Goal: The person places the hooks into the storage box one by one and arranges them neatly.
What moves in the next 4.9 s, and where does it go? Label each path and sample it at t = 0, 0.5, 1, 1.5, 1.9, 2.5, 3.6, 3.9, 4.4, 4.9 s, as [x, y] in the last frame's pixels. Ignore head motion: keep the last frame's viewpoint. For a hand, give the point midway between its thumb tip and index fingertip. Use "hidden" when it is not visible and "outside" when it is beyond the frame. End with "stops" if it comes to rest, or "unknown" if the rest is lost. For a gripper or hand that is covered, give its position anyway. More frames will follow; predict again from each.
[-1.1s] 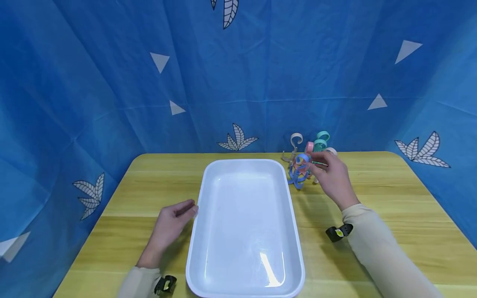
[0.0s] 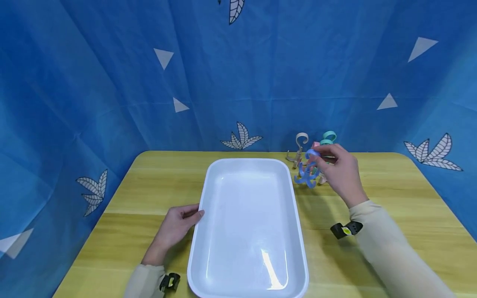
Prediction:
blue plastic hook: [309, 170] [304, 166] [286, 167] [263, 170] [247, 173] [244, 179] stops
right hand: [313, 151] [309, 147] [288, 148] [263, 152] [249, 156] [243, 163] [295, 154] [309, 153] [333, 148] [337, 148]

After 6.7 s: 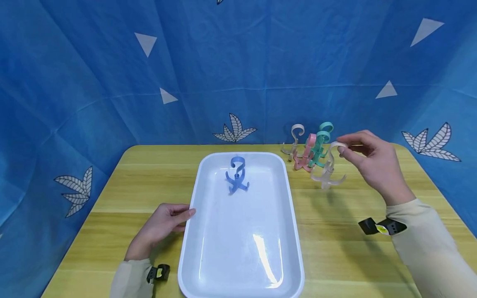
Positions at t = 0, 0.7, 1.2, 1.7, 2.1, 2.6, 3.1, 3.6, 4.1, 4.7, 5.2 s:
beige plastic hook: [329, 167] [317, 165] [285, 165] [266, 167] [266, 172] [264, 177] stops
right hand: [338, 144] [324, 140] [285, 145] [267, 149] [266, 157] [266, 159] [281, 149] [297, 146] [318, 137] [334, 126] [326, 130]

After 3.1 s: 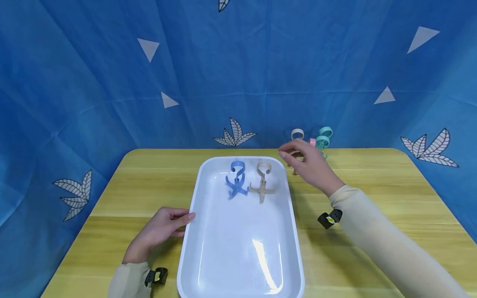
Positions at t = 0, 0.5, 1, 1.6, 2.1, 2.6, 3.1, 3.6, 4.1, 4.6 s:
green plastic hook: [322, 144] [322, 144] [322, 144] [322, 144] [322, 144] [317, 154] [318, 152] [322, 152] [330, 151] [330, 161]
right hand: [280, 153] [296, 150] [317, 141] [333, 131] [325, 134] [322, 138] [324, 138] [330, 134] [341, 133] [341, 143]

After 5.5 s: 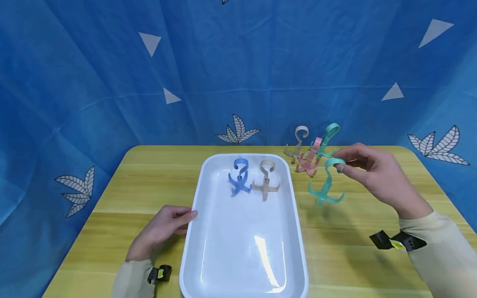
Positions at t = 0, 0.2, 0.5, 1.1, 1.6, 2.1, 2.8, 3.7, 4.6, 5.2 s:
green plastic hook: [328, 183] [325, 187] [312, 189] [282, 192] [260, 194] [242, 200] [240, 206] stops
right hand: [336, 162] [330, 166] [316, 169] [282, 174] [255, 178] [239, 186] [239, 190] [307, 144] [320, 137] [316, 140]

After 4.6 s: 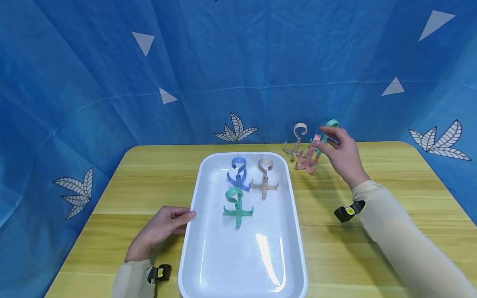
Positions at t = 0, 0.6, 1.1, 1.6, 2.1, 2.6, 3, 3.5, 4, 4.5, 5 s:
pink plastic hook: [310, 155] [308, 156] [310, 156] [315, 155] [320, 158] [324, 161] [318, 169] [304, 182] [282, 192] [271, 199] [269, 206]
right hand: [318, 135] [315, 137] [316, 139] [322, 137] [329, 139] [333, 144] [328, 151] [311, 165] [284, 177] [270, 186] [268, 195]

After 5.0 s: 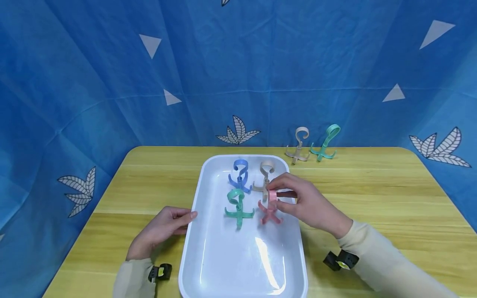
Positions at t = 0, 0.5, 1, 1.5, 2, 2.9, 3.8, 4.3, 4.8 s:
right hand: [270, 197] [272, 198] [289, 185] [304, 174] [314, 159] [307, 135] [305, 132] [305, 133] [308, 134]

